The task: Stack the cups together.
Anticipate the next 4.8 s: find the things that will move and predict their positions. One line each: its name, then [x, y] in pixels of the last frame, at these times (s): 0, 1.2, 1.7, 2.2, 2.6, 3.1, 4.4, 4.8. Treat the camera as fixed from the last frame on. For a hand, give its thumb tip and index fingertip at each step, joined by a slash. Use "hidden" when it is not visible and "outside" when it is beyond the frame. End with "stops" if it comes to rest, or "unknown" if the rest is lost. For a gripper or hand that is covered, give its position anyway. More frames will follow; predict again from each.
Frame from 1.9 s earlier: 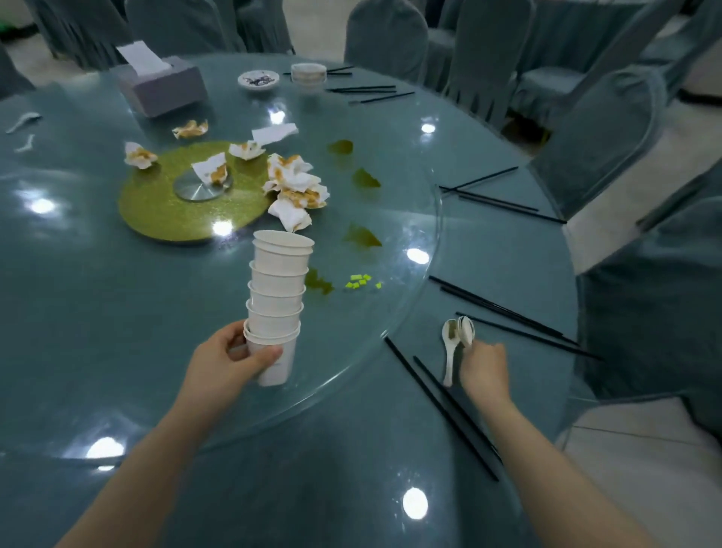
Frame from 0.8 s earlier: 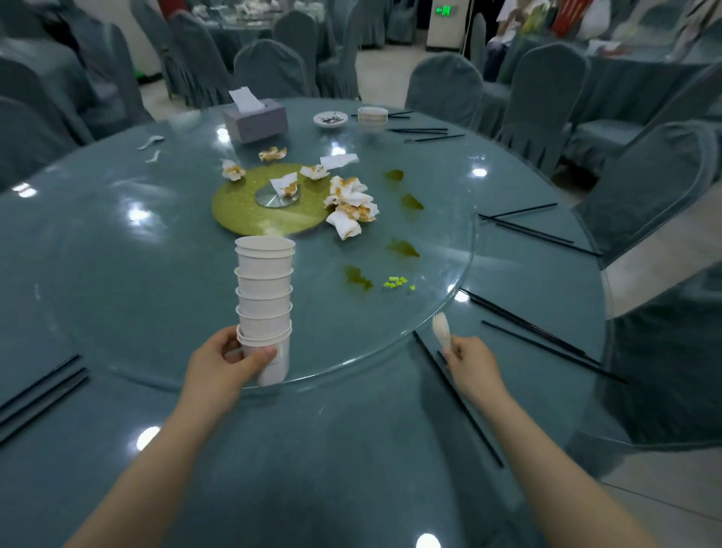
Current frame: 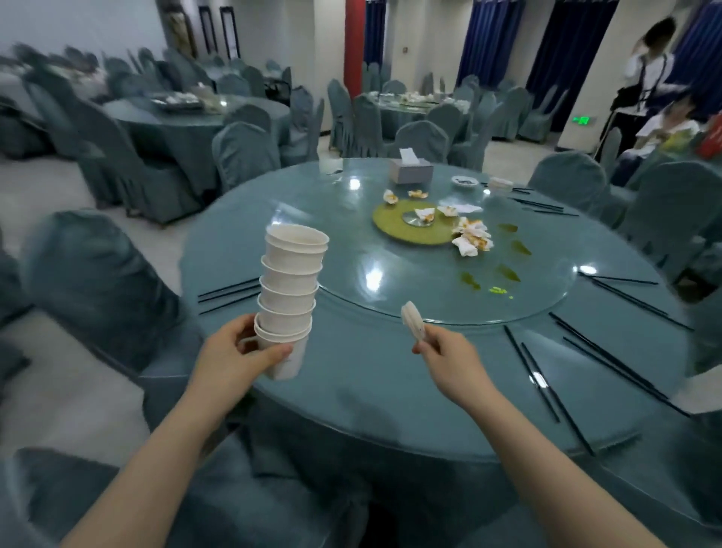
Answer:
stack of white paper cups: [289, 299] outside outside outside [20, 121] [83, 103] [258, 94] [297, 96]
bunch of white soup spoons: [414, 321] outside outside [24, 165] [98, 139] [137, 119] [268, 108] [300, 116]
left hand: [288, 349]/[276, 319] outside outside outside [24, 137]/[20, 123] [86, 115]/[84, 103] [254, 102]/[257, 94] [289, 103]/[296, 97]
right hand: [423, 345]/[415, 350] outside outside [29, 175]/[20, 170] [100, 148]/[93, 143] [138, 126]/[133, 121] [265, 113]/[264, 108] [295, 120]/[296, 118]

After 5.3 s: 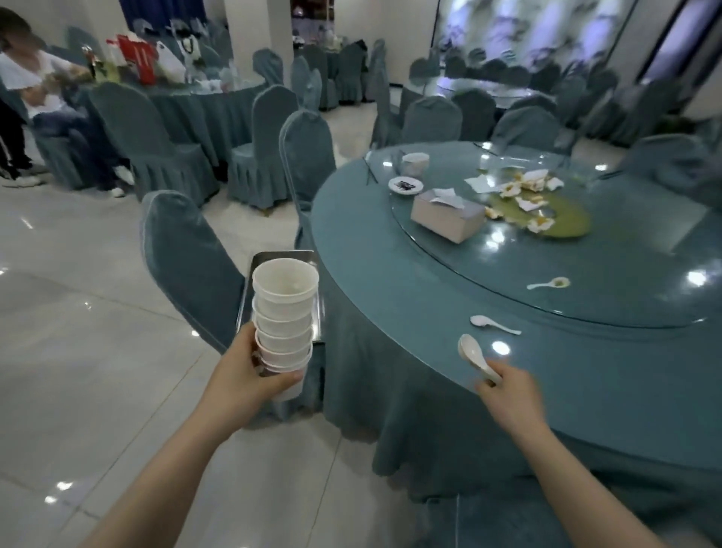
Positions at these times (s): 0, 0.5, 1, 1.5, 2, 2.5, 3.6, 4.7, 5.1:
stack of white paper cups: [284, 325] [361, 237] [382, 224] [381, 224] [383, 227] [381, 235] stops
bunch of white soup spoons: [476, 356] [496, 321] [487, 315] [459, 298] [448, 300] [451, 299] [513, 285] [559, 274] [549, 280]
left hand: [303, 376]/[280, 329] [370, 278]/[357, 248] [383, 260]/[378, 239] [384, 258]/[376, 241] [386, 259]/[376, 241] [385, 268]/[382, 257] [422, 289]/[420, 274] [450, 283]/[450, 258] [457, 287]/[460, 264]
right hand: [486, 387]/[484, 391] [501, 344]/[499, 340] [500, 327]/[497, 327] [461, 306]/[463, 306] [455, 303]/[456, 310] [457, 307]/[458, 311] [514, 297]/[514, 301] [567, 289]/[561, 291] [561, 294]/[555, 295]

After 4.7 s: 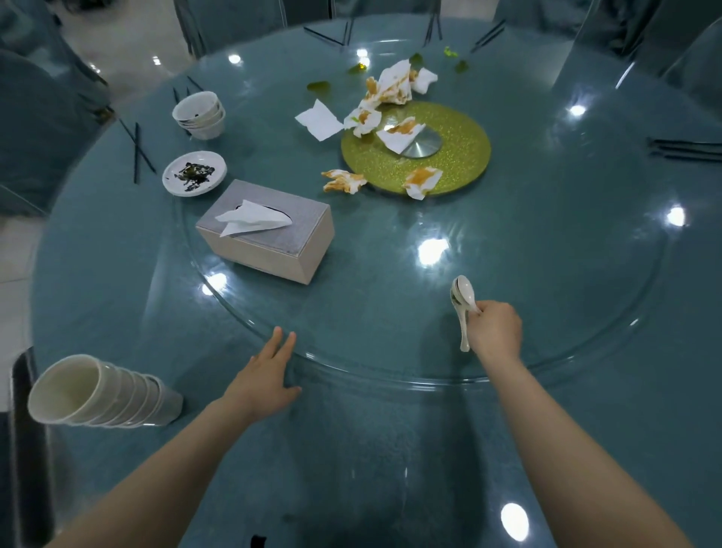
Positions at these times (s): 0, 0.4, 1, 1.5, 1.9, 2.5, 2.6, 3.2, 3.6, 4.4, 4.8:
bunch of white soup spoons: [465, 296] [453, 305] [411, 345] [341, 337] [312, 339] [256, 271] [254, 268] [256, 280] [213, 292] hidden hidden
left hand: [301, 383]/[290, 326] [314, 391]/[309, 333] [321, 400]/[320, 351] [207, 355]/[193, 297] [65, 307]/[40, 248] [63, 272]/[54, 230] [63, 271]/[60, 235] [54, 310]/[56, 292] outside/[1, 315] outside unknown
right hand: [483, 322]/[475, 332] [475, 330]/[467, 330] [439, 362]/[430, 369] [369, 356]/[360, 346] [341, 357]/[333, 352] [276, 282]/[268, 286] [274, 278]/[267, 282] [265, 294]/[269, 277] [204, 299]/[213, 277] outside outside

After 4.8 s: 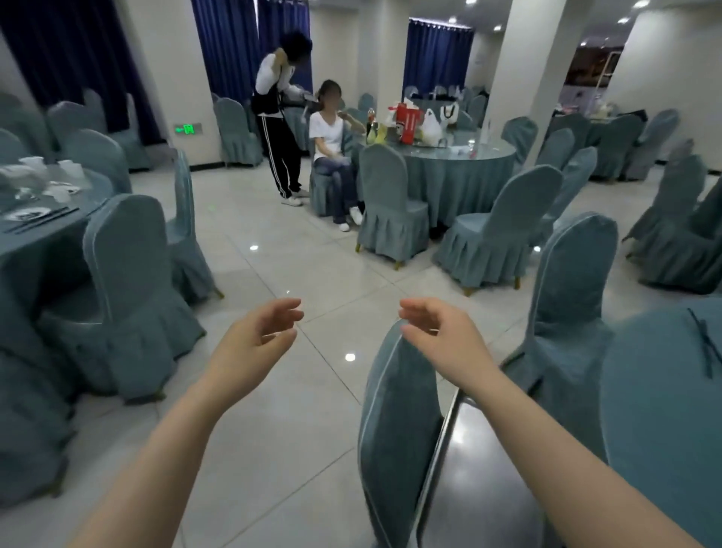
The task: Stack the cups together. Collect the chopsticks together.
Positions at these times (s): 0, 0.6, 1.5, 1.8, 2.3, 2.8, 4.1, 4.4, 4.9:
left hand: [293, 329]/[302, 300] [243, 261]/[250, 242] [386, 181]/[395, 166] [449, 176]/[461, 161] [529, 175]/[543, 162] [587, 166]/[600, 158] outside outside outside
right hand: [401, 326]/[398, 301] [322, 275]/[322, 265] [421, 198]/[431, 185] [490, 201]/[503, 196] [562, 207]/[570, 197] [610, 195]/[620, 190] outside [721, 296]/outside [709, 336]/[690, 338]

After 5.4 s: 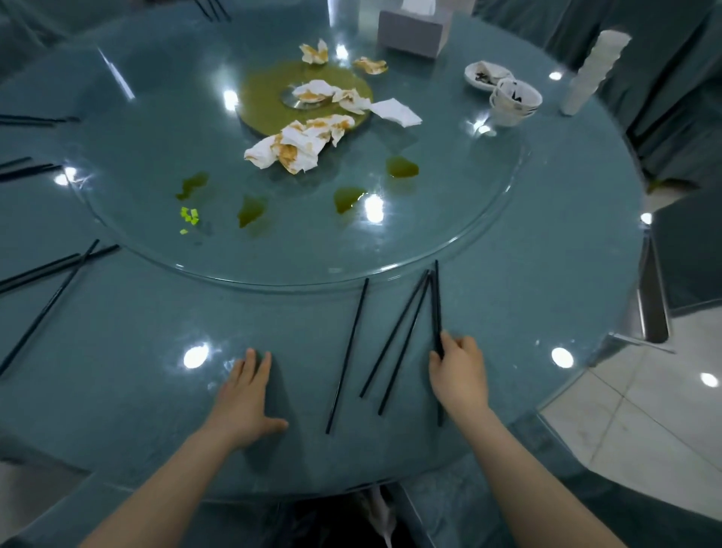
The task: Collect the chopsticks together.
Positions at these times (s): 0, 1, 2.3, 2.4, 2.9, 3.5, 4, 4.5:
bunch of black chopsticks: [438, 339] [346, 345] [243, 350] [205, 360] [103, 363] [58, 292] [56, 306] [68, 329]
left hand: [292, 418]/[262, 345] [284, 424]/[263, 348] [102, 459]/[65, 420] [34, 485]/[3, 443] outside outside [1, 374]/outside outside
right hand: [434, 350]/[446, 335] [362, 367]/[362, 338] [272, 371]/[273, 366] [229, 376]/[237, 369] [111, 364]/[115, 366] [61, 289]/[25, 260] [64, 292]/[61, 289] [78, 318]/[73, 317]

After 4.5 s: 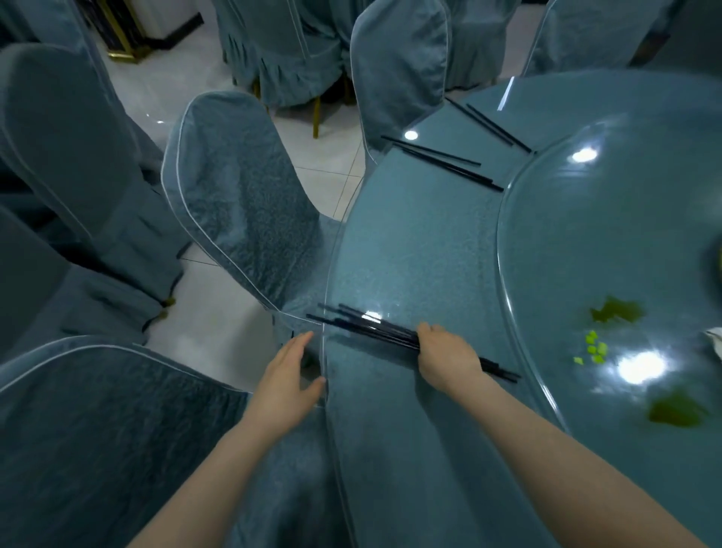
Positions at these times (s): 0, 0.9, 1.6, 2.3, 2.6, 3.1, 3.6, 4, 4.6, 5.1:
bunch of black chopsticks: [412, 340] [567, 537] [215, 512] outside outside outside [90, 100] [242, 49] [359, 54] [416, 131]
left hand: [326, 373]/[313, 325] [307, 472]/[321, 414] outside outside outside outside outside outside outside [412, 12]/[420, 0]
right hand: [431, 347]/[425, 338] [501, 501]/[498, 541] [185, 531]/outside outside outside outside [80, 99]/[84, 105] [230, 41]/[240, 56] [354, 56]/[350, 61] [415, 126]/[405, 138]

